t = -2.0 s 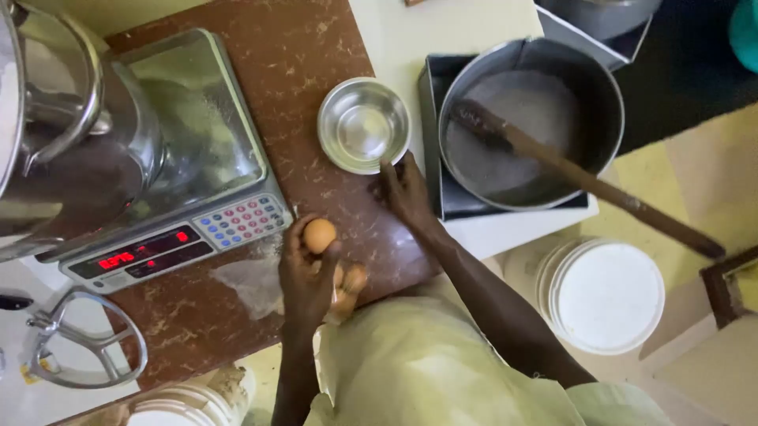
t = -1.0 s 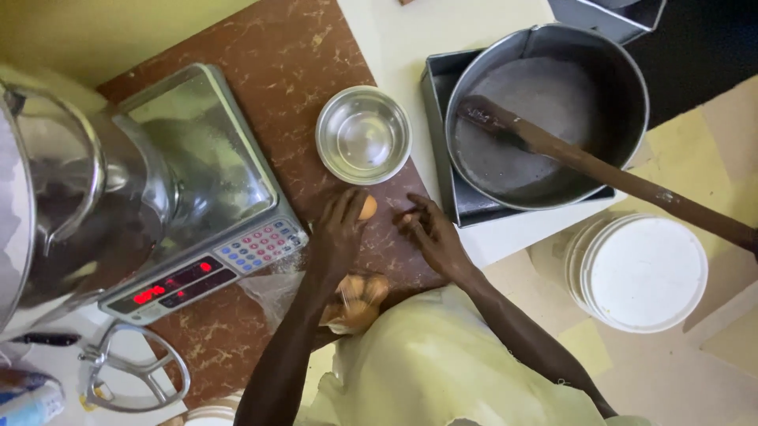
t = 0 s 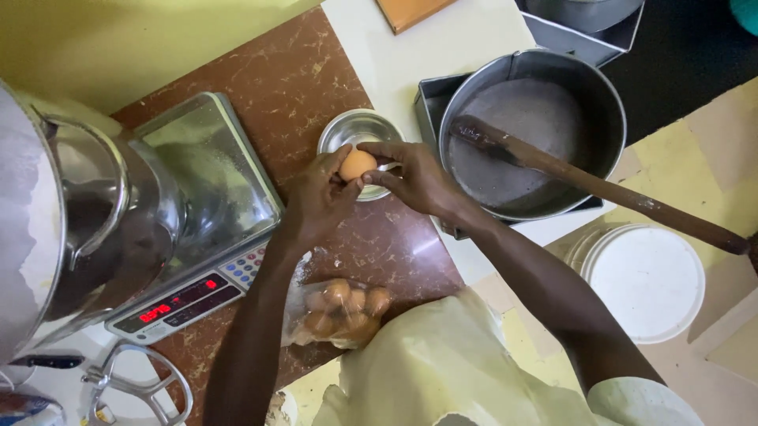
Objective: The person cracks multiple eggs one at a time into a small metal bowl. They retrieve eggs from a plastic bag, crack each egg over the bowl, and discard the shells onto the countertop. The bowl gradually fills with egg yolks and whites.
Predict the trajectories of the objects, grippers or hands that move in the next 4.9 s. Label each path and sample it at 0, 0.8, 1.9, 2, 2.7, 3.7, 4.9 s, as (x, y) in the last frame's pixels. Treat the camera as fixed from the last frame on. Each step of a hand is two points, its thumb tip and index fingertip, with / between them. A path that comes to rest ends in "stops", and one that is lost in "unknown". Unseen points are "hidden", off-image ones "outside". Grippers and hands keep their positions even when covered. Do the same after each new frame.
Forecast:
plastic bag of eggs: (338, 312) (338, 312) (338, 312) (338, 312) (338, 312) (338, 312) (319, 313)
brown egg: (356, 166) (353, 153) (363, 149) (360, 152) (382, 169) (216, 350) (219, 354)
left hand: (361, 181)/(349, 144) (354, 167)/(352, 132) (357, 160)/(339, 134) (350, 163)/(329, 138) (398, 175)/(374, 152) (231, 333)/(189, 346) (319, 328)/(309, 318)
right hand: (361, 177)/(357, 143) (356, 167)/(344, 131) (387, 162)/(380, 128) (385, 162)/(380, 129) (384, 180)/(398, 151) (365, 277)/(362, 234) (327, 335)/(301, 279)

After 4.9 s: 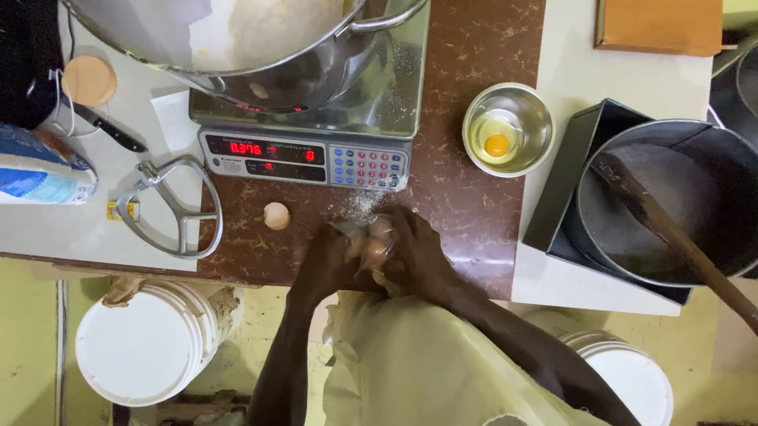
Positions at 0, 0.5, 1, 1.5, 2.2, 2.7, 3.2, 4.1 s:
plastic bag of eggs: (374, 243) (377, 247) (374, 244) (369, 231) (368, 221) (370, 221) (364, 224) (398, 219)
brown egg: hidden hidden (320, 249) (326, 248) (300, 251) (302, 250) (297, 249) (464, 206)
left hand: (365, 256)/(358, 243) (360, 255)/(350, 236) (349, 243)/(346, 239) (343, 248)/(332, 239) (322, 247)/(304, 227) (319, 242)/(310, 235) (316, 239)/(305, 232) (468, 222)/(472, 190)
right hand: (377, 265)/(386, 202) (370, 270)/(360, 238) (351, 247)/(351, 215) (321, 241)/(309, 201) (317, 244)/(304, 213) (309, 228)/(308, 213) (338, 254)/(331, 208) (503, 266)/(521, 221)

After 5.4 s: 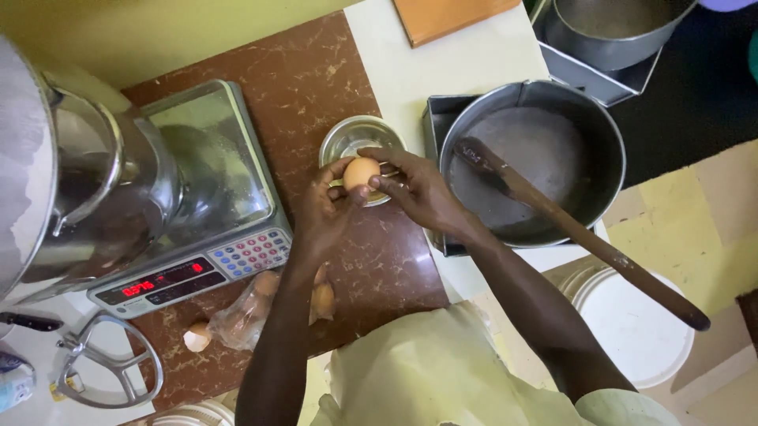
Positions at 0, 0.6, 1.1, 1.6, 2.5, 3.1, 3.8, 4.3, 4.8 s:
brown egg: (361, 175) (362, 166) (361, 160) (367, 151) (362, 158) (366, 180) (164, 380) (185, 354) (182, 339)
left hand: (368, 190)/(352, 160) (361, 179)/(355, 145) (359, 180)/(363, 140) (343, 171)/(350, 136) (351, 171)/(325, 149) (371, 186)/(351, 160) (165, 381)/(160, 390) (198, 349)/(179, 359) (192, 333)/(172, 342)
right hand: (371, 179)/(363, 147) (366, 181)/(355, 148) (368, 178)/(358, 140) (383, 167)/(368, 132) (386, 171)/(391, 134) (372, 197)/(386, 163) (269, 315)/(250, 290) (185, 335)/(176, 333) (196, 324)/(197, 329)

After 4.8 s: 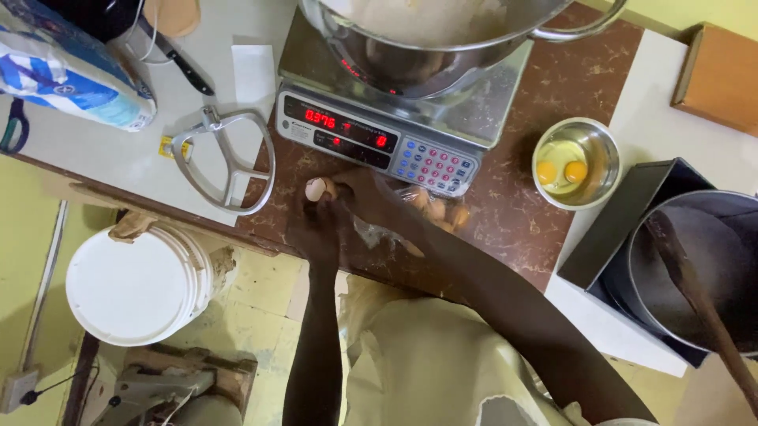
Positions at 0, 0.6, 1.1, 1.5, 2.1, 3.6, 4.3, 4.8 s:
brown egg: hidden hidden (369, 213) (336, 217) (526, 224) (615, 183) (615, 175) (612, 176)
left hand: (327, 191)/(304, 185) (354, 228)/(347, 222) (375, 216)/(368, 187) (363, 213)/(322, 197) (524, 240)/(538, 207) (608, 197)/(597, 168) (606, 188)/(625, 162) (600, 186)/(611, 162)
right hand: (336, 187)/(329, 191) (489, 238)/(488, 208) (507, 252)/(507, 223) (522, 258)/(523, 231) (577, 264)/(586, 238) (632, 191)/(641, 163) (613, 190)/(627, 155) (618, 184)/(629, 152)

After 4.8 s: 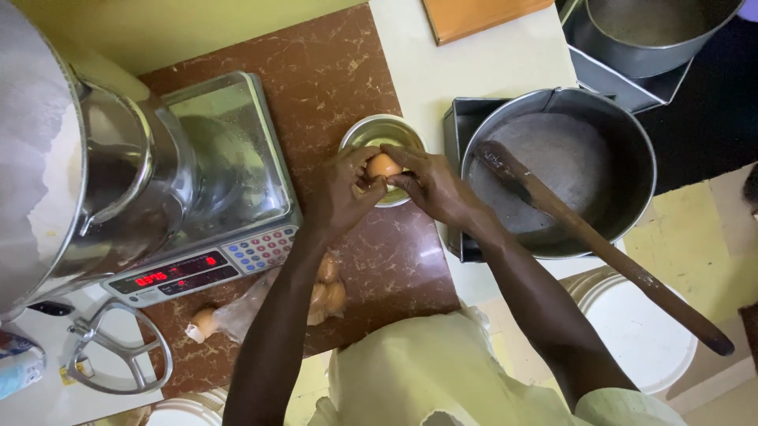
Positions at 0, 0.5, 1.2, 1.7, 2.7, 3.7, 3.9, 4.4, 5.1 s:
brown egg: (384, 168) (388, 168) (383, 165) (385, 163) (385, 161) (383, 154) (380, 151) (380, 158) (373, 195)
left hand: (383, 180)/(382, 152) (385, 185)/(388, 154) (381, 183)/(385, 146) (385, 179)/(387, 146) (382, 176)/(386, 143) (365, 165)/(379, 146) (364, 156)/(366, 141) (354, 162)/(354, 141) (381, 213)/(347, 174)
right hand: (386, 176)/(375, 143) (388, 180)/(377, 143) (388, 184)/(376, 144) (393, 176)/(378, 138) (388, 179)/(374, 133) (402, 166)/(373, 135) (409, 161)/(380, 135) (400, 174)/(400, 133) (385, 212)/(387, 161)

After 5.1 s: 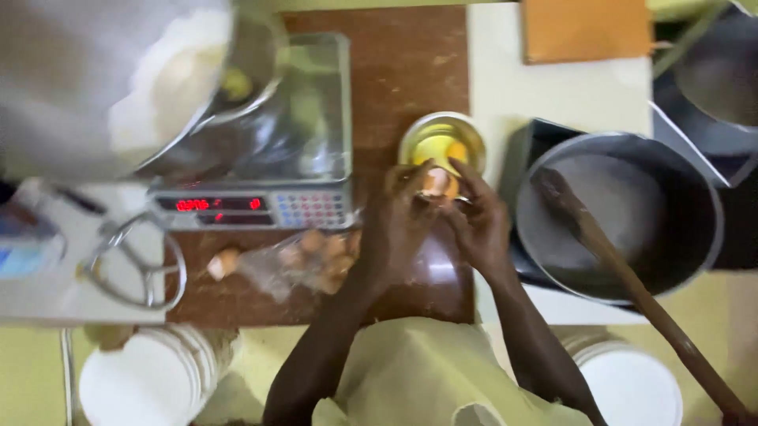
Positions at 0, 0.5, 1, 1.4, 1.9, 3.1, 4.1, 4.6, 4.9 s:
plastic bag of eggs: (302, 262) (302, 262) (302, 262) (302, 262) (302, 262) (328, 261) (327, 267) stops
brown egg: (439, 183) (331, 252) (163, 303) (191, 278) (205, 261) (220, 265) stops
brown egg: hidden hidden hidden hidden hidden (283, 273) (425, 237) (433, 232) (431, 231)
left hand: (440, 203)/(420, 156) (361, 250)/(323, 219) (199, 294)/(161, 289) (205, 265)/(197, 263) (186, 258)/(200, 250) (297, 279)/(272, 258) (430, 246)/(426, 220) (440, 242)/(429, 217) (437, 243)/(429, 218)
right hand: (442, 205)/(459, 156) (362, 278)/(355, 198) (235, 305)/(215, 261) (246, 265)/(260, 267) (235, 285)/(221, 232) (398, 303)/(395, 272) (470, 271)/(478, 230) (475, 246)/(479, 209) (471, 245)/(476, 209)

